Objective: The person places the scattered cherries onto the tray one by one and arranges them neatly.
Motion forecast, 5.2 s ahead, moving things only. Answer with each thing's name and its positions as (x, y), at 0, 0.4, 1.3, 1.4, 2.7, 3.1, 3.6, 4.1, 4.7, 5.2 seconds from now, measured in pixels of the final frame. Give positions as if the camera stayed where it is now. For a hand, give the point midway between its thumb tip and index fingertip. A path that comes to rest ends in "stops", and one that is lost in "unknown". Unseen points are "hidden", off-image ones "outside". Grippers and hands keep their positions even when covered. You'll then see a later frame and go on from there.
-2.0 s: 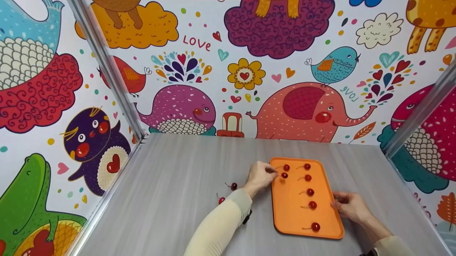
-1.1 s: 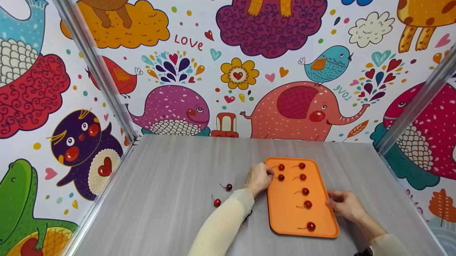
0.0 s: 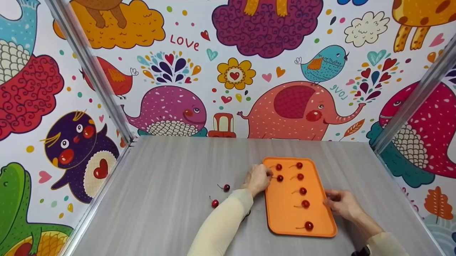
dark red cherry: (227, 188) (227, 188) hidden hidden (227, 188) (227, 183) (226, 183) (226, 181) (237, 177) (248, 179)
left hand: (272, 179) (271, 178) (250, 180) (247, 179) (218, 188) (218, 190) (216, 188) (218, 187) (229, 185) (240, 186)

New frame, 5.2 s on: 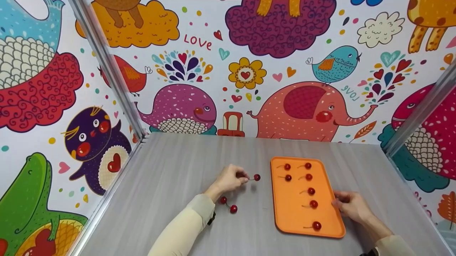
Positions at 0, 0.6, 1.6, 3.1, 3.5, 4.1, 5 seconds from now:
dark red cherry: (256, 177) (271, 182) (286, 187) (291, 192) stops
left hand: (248, 184) (261, 187) (276, 190) (281, 197) (281, 197) (281, 196) (261, 191)

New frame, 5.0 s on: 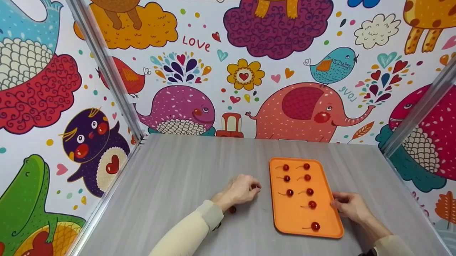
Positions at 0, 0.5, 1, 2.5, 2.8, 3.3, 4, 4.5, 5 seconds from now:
bright red cherry: (222, 201) (222, 201) (222, 201) (224, 200) (224, 198) (230, 193) (247, 193) (260, 194) (272, 196)
left hand: (260, 192) (246, 188) (232, 190) (219, 202) (219, 199) (224, 195) (241, 195) (253, 196) (264, 198)

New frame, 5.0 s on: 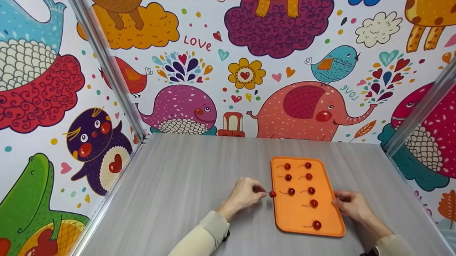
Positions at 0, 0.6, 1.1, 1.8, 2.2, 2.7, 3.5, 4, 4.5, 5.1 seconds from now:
bright red cherry: (273, 194) (286, 199) (292, 202) stops
left hand: (265, 196) (281, 201) (288, 203) (284, 206) (284, 207) (285, 206) (267, 193) (250, 193) (234, 196) (229, 210)

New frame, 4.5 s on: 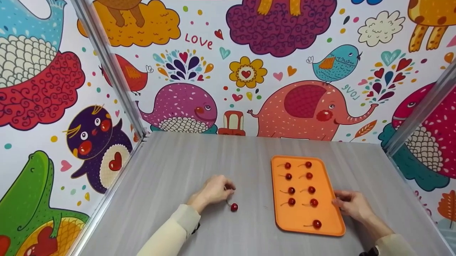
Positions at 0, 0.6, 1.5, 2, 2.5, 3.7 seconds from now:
red cherry: (234, 207) (234, 208) (236, 201) (248, 201) (264, 198) hidden
left hand: (234, 194) (229, 208) (231, 205) (243, 204) (259, 202) unknown

